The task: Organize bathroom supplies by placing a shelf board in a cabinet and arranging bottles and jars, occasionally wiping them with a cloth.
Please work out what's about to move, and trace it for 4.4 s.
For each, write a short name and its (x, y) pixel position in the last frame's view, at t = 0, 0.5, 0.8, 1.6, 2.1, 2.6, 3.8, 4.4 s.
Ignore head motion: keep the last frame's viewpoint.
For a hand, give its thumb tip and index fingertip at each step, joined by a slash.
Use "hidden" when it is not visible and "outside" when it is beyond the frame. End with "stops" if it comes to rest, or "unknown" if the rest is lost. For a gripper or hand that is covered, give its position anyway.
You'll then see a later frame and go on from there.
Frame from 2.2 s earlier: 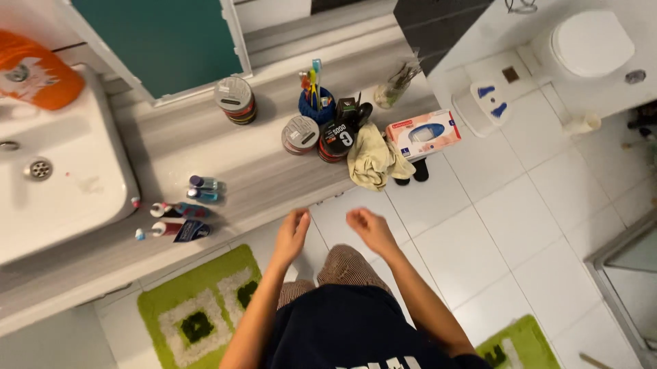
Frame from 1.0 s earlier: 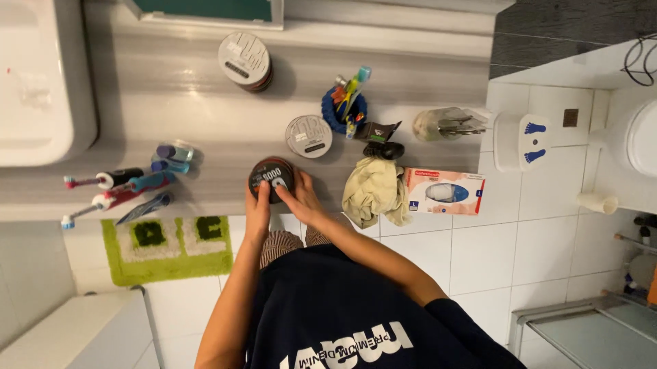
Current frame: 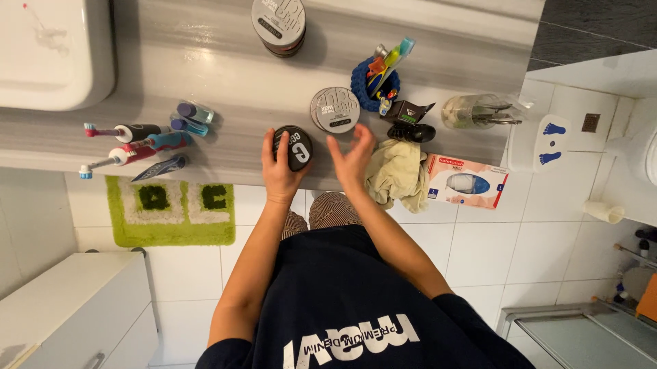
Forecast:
black Egos jar: (292, 148) (273, 153) (267, 153) (219, 171) (246, 166) (254, 153) (245, 165) (245, 165)
red wax jar: (299, 142) (299, 142) (299, 142) (298, 142) (293, 152) (314, 164) (299, 184) (297, 185)
black and red wax jar lid: hidden (294, 143) (294, 143) (319, 137) (295, 153) (333, 163) (315, 190) (321, 187)
left hand: (309, 163)/(284, 133) (301, 164)/(264, 138) (300, 164)/(253, 140) (262, 171)/(200, 164) (282, 171)/(226, 154) (287, 171)/(249, 141) (299, 169)/(316, 157) (303, 204)/(293, 154)
right hand: (330, 139)/(352, 127) (328, 146)/(333, 95) (327, 132)/(327, 78) (301, 160)/(324, 112) (291, 174)/(302, 127) (320, 181)/(336, 142) (319, 213)/(297, 211) (307, 218)/(322, 157)

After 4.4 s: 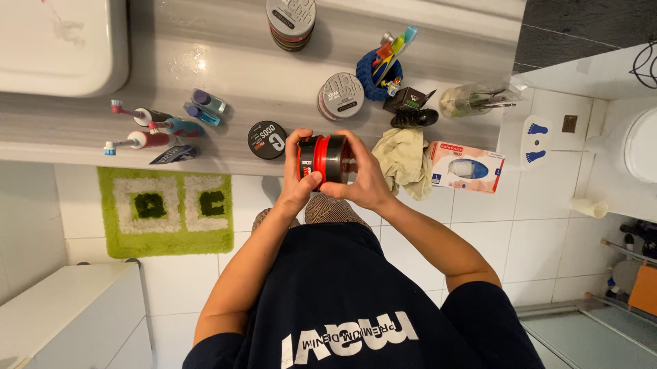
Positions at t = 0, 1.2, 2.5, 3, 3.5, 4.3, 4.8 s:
red wax jar: (312, 160) (341, 167) (339, 142) (346, 150) (340, 146) (338, 166) (334, 173)
black and red wax jar lid: (337, 159) (327, 166) (296, 154) (288, 161) (318, 150) (312, 163) (309, 163)
left hand: (320, 175)/(308, 132) (343, 196)/(339, 134) (310, 148)/(285, 126) (260, 149)/(292, 130) (347, 171)/(301, 117) (324, 199)/(323, 136) (321, 197)/(314, 132)
right hand: (325, 188)/(336, 133) (326, 195)/(330, 133) (326, 155)/(363, 128) (320, 174)/(371, 127) (329, 156)/(350, 139) (327, 205)/(339, 130) (330, 200)/(342, 137)

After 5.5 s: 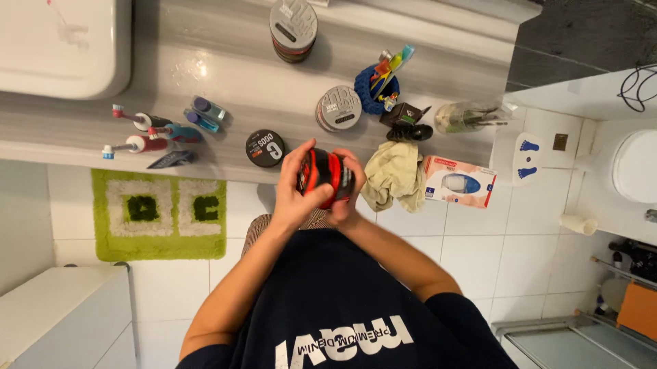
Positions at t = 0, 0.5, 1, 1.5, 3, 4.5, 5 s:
black Egos jar: (265, 148) (265, 148) (265, 148) (263, 142) (320, 158) (302, 156) hidden
red wax jar: (340, 179) (334, 179) (319, 177) (324, 162) (312, 142) (293, 142) hidden
black and red wax jar lid: (314, 173) (308, 176) (297, 173) (323, 160) hidden hidden hidden
silver-lidded wax jar: (339, 108) (339, 108) (339, 108) (339, 108) (342, 97) (335, 129) (335, 129)
pale yellow cloth: (394, 175) (394, 175) (394, 175) (394, 175) (394, 175) (392, 174) (310, 149)
left hand: (330, 190)/(313, 144) (328, 195)/(307, 148) (312, 189)/(292, 145) (301, 165)/(277, 130) (331, 176)/(300, 144) (328, 175)/(274, 146) (309, 164)/(279, 146)
right hand: (324, 209)/(340, 170) (355, 165)/(327, 153) (335, 184)/(328, 143) (311, 184)/(336, 140) (320, 130)/(356, 98) (372, 172)/(391, 149) (303, 166)/(294, 143)

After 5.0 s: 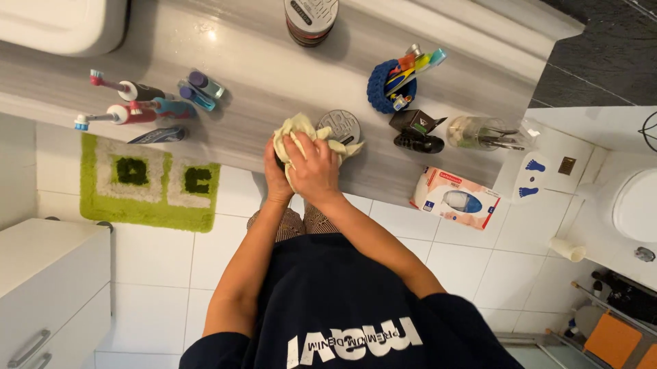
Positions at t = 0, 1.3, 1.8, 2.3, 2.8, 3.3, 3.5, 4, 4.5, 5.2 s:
silver-lidded wax jar: (311, 10) (311, 10) (311, 10) (311, 10) (311, 10) (289, 11) (288, 34) (284, 63) (284, 63) (303, 70)
pale yellow cloth: (308, 146) (358, 143) (349, 128) (359, 160) (348, 137) outside (283, 75) (326, 46) (312, 4) (385, 142)
left hand: (304, 161)/(275, 137) (308, 185)/(277, 175) (336, 160)/(308, 136) (339, 169)/(310, 139) (310, 63)/(261, 7) (299, 16)/outside (289, 49)/(263, 4) (298, 87)/(265, 16) (299, 16)/outside (304, 104)/(294, 45)
right hand: (297, 165)/(290, 139) (359, 149)/(349, 135) (336, 146)/(322, 131) (369, 159)/(359, 163) (369, 137)/(357, 121) (285, 2)/outside (279, 66)/(275, 55) (346, 20)/(350, 12) (289, 21)/(287, 9) (356, 155)/(360, 137)

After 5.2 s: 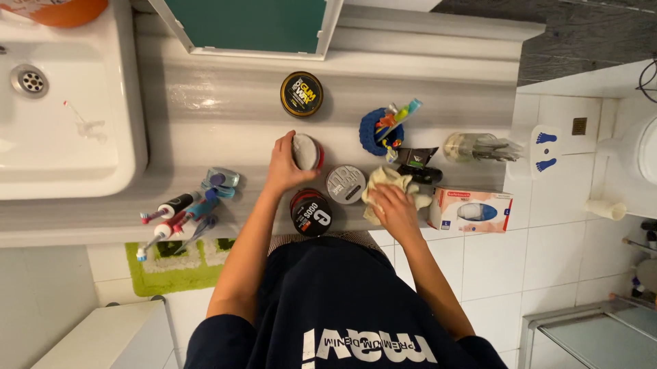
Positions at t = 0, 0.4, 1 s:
silver-lidded wax jar: (306, 153) (317, 168) (377, 218)
pale yellow cloth: (393, 193) (415, 202) (415, 202)
left hand: (313, 175)/(292, 130) (328, 188)/(300, 142) (391, 239)/(376, 187)
right hand: (370, 207)/(370, 192) (362, 214)/(365, 195) (390, 189)/(367, 180)

